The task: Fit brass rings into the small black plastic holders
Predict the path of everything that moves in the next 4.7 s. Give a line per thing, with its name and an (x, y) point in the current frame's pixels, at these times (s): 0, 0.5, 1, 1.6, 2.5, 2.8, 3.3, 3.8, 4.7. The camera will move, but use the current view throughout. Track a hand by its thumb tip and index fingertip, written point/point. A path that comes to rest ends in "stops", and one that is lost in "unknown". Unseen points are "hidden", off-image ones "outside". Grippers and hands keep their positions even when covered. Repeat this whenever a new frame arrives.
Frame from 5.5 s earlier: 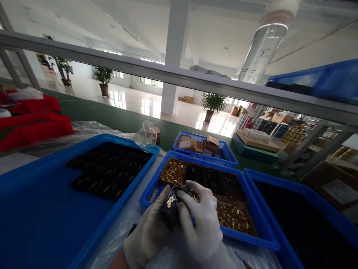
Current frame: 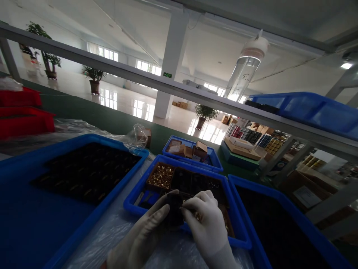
left hand: (168, 203)/(177, 192) (173, 210)/(179, 195) (165, 200)/(172, 194) (164, 200)/(171, 197) (165, 201)/(175, 192) (165, 205)/(175, 195) (165, 203)/(174, 193) (165, 205)/(172, 198) (166, 203)/(176, 195)
right hand: (186, 207)/(182, 213) (184, 213)/(182, 223) (208, 187)/(203, 186) (203, 190)/(206, 190) (179, 204)/(175, 207) (176, 205)/(172, 207) (177, 205)/(173, 209) (186, 192)/(181, 193) (179, 175)/(183, 175)

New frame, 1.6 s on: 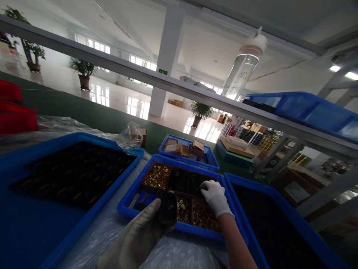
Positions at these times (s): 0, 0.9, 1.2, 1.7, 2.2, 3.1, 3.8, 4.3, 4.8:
small black plastic holder: (167, 209) (169, 212) (170, 211) (170, 211) (172, 214) (169, 215) (172, 214) (173, 216) (170, 214)
left hand: (161, 201)/(168, 198) (163, 203)/(173, 194) (162, 207)/(173, 196) (162, 205)/(172, 194) (163, 208)/(170, 200) (164, 205)/(173, 197) (163, 209)/(171, 196) (166, 211)/(174, 197) (164, 206)/(173, 195)
right hand: (200, 189)/(203, 189) (177, 205)/(173, 209) (174, 206)/(170, 209) (175, 207)/(170, 211) (184, 193)/(179, 194) (176, 175)/(180, 175) (177, 207)/(173, 211) (178, 207)/(174, 209) (178, 209)/(171, 205)

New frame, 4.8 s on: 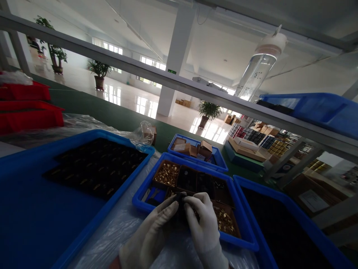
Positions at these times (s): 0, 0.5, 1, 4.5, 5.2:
small black plastic holder: (181, 210) (181, 211) (182, 213) hidden (164, 194)
right hand: (188, 206)/(182, 202) (189, 207)/(184, 204) (181, 176)/(180, 176) (185, 202)/(189, 199) (182, 203)/(186, 198)

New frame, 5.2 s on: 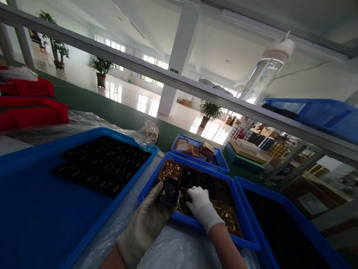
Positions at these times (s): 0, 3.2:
small black plastic holder: (169, 193) (175, 197)
left hand: (164, 185)/(169, 183) (169, 201)/(175, 181)
right hand: (186, 202)/(189, 197) (183, 202)/(178, 206)

